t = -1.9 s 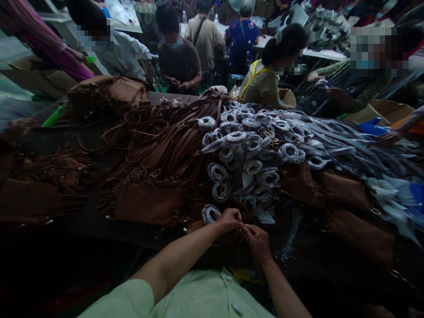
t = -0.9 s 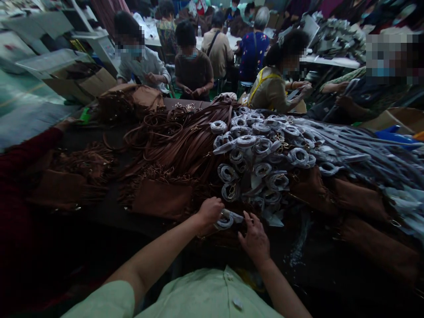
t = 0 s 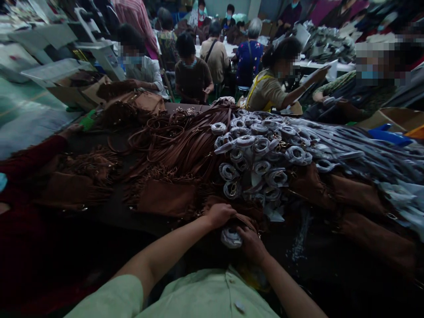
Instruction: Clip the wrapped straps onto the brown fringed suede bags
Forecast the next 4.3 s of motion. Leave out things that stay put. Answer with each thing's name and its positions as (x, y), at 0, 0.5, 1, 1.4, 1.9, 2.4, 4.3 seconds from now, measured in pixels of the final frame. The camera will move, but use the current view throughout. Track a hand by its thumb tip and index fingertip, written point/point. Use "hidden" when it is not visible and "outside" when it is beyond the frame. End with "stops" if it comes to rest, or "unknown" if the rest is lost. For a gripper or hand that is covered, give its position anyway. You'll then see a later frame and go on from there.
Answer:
coiled strap in white wrapping: (231, 237) (224, 225) hidden hidden hidden hidden hidden
left hand: (234, 216)/(237, 216) (210, 228)/(208, 215) (206, 229)/(205, 223) (210, 231)/(206, 224) (201, 217)/(200, 214) (216, 229)/(220, 220) (183, 205)/(178, 198)
right hand: (241, 240)/(233, 227) (232, 227)/(233, 227) unknown

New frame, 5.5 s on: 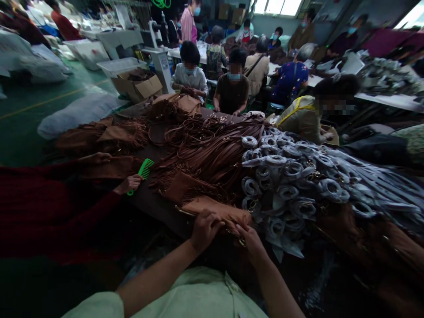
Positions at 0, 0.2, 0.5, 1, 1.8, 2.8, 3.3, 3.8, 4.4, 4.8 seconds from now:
brown fringed suede bag: (217, 213) (226, 221) (237, 231) (249, 238) (253, 241) (239, 235) (240, 234) (241, 235) (248, 242) (247, 243)
left hand: (222, 224)/(222, 222) (239, 249)/(238, 239) (260, 264)/(259, 257) (222, 237)/(217, 238) (255, 240)/(251, 238) (250, 251)/(256, 247) unknown
right hand: (237, 225)/(234, 225) (250, 235)/(244, 230) (260, 244)/(255, 242) (277, 254)/(277, 257) (276, 255)/(281, 250) (271, 247)/(266, 245) (272, 248)/(267, 246) (272, 250)/(266, 245) (291, 261)/(287, 259) (336, 296)/(333, 295)

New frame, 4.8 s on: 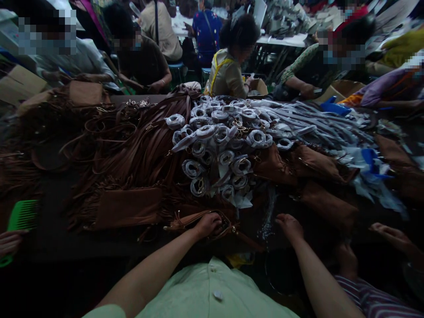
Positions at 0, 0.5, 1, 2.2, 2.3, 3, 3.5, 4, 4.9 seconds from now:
coiled strap in white wrapping: (199, 186) (199, 186) (199, 186) (199, 186) (199, 186) (199, 186) (200, 185) (200, 203) (192, 208)
left hand: (220, 222)/(221, 224) (220, 222)/(222, 224) (220, 225)/(221, 227) (217, 220)/(218, 221) (217, 218)/(218, 219) (190, 188)/(195, 185) (192, 183)/(195, 186) (205, 213)/(200, 207) (216, 215)/(218, 212)
right hand: (278, 220)/(277, 219) (286, 219)/(284, 221) (228, 233)/(228, 237) (222, 225)/(219, 226) (222, 222)/(219, 221) (220, 217)/(219, 217) stops

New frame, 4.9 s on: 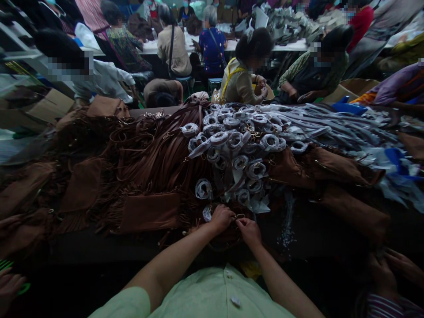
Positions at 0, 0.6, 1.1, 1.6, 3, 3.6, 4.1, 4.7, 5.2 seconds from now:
brown fringed suede bag: (223, 234) (224, 234) (226, 231) (227, 231) (224, 236) (223, 236) (219, 235) (222, 230) (225, 225)
coiled strap in white wrapping: (209, 213) (209, 212) (214, 213) (213, 213) (212, 213) (212, 212) (217, 212) (229, 216) (225, 233)
left hand: (234, 219)/(236, 217) (236, 222)/(235, 219) (239, 214)/(241, 213) (239, 216)/(242, 214) (240, 221)/(239, 216) (238, 222)/(237, 217) (228, 232)/(222, 218) unknown
right hand: (238, 220)/(236, 223) (236, 221)/(236, 224) (247, 214)/(245, 213) (253, 205)/(252, 205) (240, 220)/(239, 221) (241, 221)/(239, 225) (231, 224)/(226, 212) (237, 229)/(232, 223) (237, 236)/(231, 234)

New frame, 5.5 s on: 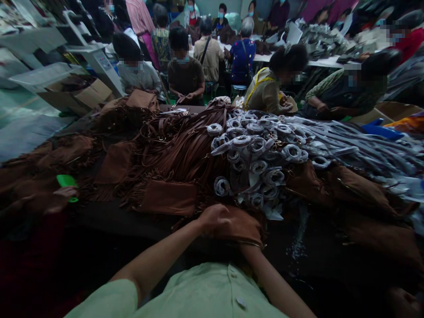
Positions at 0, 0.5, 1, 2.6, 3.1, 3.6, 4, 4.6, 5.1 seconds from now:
brown fringed suede bag: (169, 197) (169, 197) (169, 197) (169, 197) (169, 197) (172, 199) (173, 204) (207, 208) (217, 216)
left hand: (228, 221)/(227, 216) (219, 235)/(216, 229) (227, 237)/(227, 236) (241, 194)/(242, 194) (215, 209)/(214, 211) (149, 204)/(143, 204) (158, 203)/(162, 199) (177, 201)/(185, 202) (241, 239)/(242, 236)

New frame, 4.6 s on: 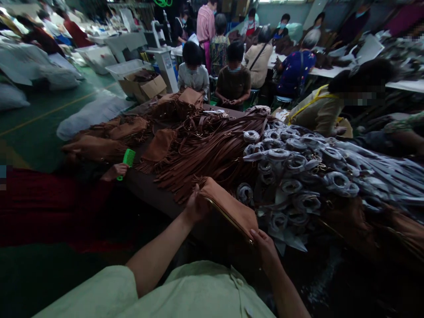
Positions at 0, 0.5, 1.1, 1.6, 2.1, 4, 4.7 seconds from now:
brown fringed suede bag: (229, 208) (235, 219) (243, 225) (244, 227) (241, 228) stops
left hand: (206, 191)/(213, 195) (260, 250)/(260, 248) (219, 226)/(214, 234) (247, 239)/(248, 235) (253, 233)/(252, 232) unknown
right hand: (251, 230)/(248, 232) (257, 234)/(257, 239) (269, 239)/(271, 247) (266, 240)/(266, 246) (267, 246)/(268, 248) (272, 251)/(268, 251) (273, 250)/(267, 248)

